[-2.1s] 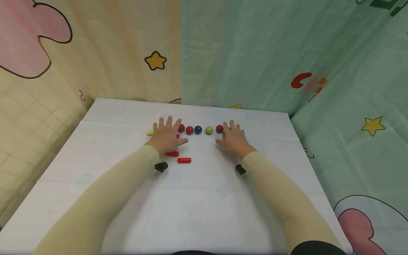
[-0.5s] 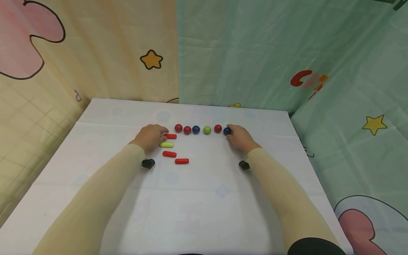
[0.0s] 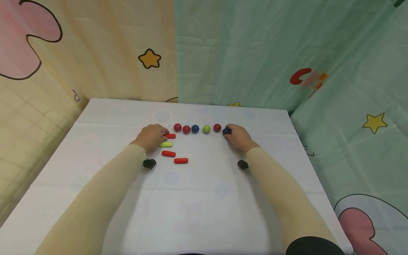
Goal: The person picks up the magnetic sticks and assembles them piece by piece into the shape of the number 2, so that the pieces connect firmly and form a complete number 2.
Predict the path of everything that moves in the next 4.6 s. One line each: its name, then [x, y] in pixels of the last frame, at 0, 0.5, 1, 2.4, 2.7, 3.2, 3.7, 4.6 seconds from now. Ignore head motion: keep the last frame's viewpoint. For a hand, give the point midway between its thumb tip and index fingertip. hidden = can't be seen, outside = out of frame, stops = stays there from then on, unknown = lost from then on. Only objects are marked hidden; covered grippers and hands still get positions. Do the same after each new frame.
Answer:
blue magnetic ball: [226, 132] [228, 134] [226, 134] [221, 137] [220, 137] [219, 138] stops
red magnetic stick: [170, 136] [170, 135] [175, 134] [195, 136] [199, 136] [204, 137] [207, 138] [208, 139]
left hand: [165, 138] [167, 136] [172, 135] [192, 138] [196, 138] [201, 139] [204, 139] [204, 139]
right hand: [225, 131] [226, 133] [224, 134] [218, 137] [217, 137] stops

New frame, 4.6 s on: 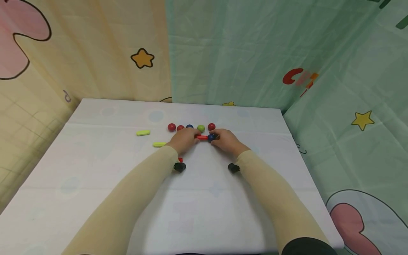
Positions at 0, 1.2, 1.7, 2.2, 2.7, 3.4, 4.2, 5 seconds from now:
red magnetic ball: [171, 127] [171, 127] [172, 127] [171, 127] [171, 128] [171, 132] [178, 135] [186, 137]
left hand: [199, 139] [176, 127] [171, 127] [171, 128] [170, 128] [170, 133] [177, 135] [185, 139]

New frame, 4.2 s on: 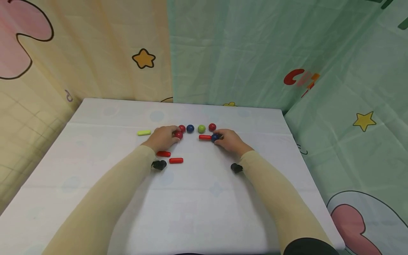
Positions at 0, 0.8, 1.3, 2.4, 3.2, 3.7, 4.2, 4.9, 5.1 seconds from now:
red magnetic ball: [178, 135] [187, 138] [189, 138] stops
left hand: [178, 136] [186, 139] [188, 139] [190, 139] [188, 139] [183, 139] [166, 133] [144, 133] [142, 134]

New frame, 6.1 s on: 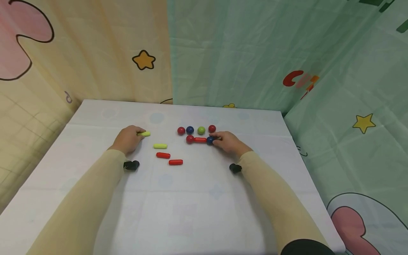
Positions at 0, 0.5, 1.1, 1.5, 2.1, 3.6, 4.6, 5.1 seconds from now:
yellow-green magnetic stick: [144, 134] [144, 134] [148, 133] [157, 133] [181, 139] [207, 147] stops
left hand: [141, 136] [141, 136] [146, 135] [156, 135] [180, 141] [205, 148] [208, 148] [209, 148]

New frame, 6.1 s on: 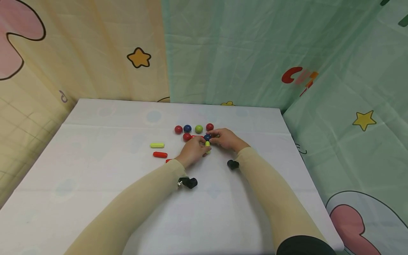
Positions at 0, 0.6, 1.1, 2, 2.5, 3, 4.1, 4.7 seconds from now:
red magnetic ball: [178, 130] [178, 130] [178, 130] [178, 130] [178, 130] [179, 129] [175, 133] [186, 142]
left hand: [207, 147] [205, 147] [202, 146] [175, 128] [176, 129] [178, 130] [174, 134] [185, 143]

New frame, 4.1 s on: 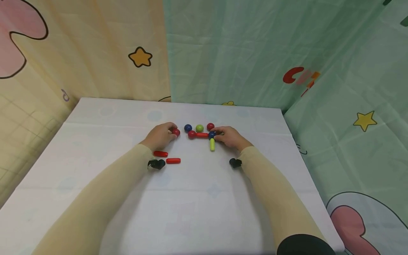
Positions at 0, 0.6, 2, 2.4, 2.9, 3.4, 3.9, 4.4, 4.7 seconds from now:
red magnetic ball: [176, 132] [187, 141] [207, 152] [210, 153] stops
left hand: [175, 133] [186, 143] [207, 153] [209, 153] [211, 154] [211, 154] [211, 154] [210, 153] [202, 148]

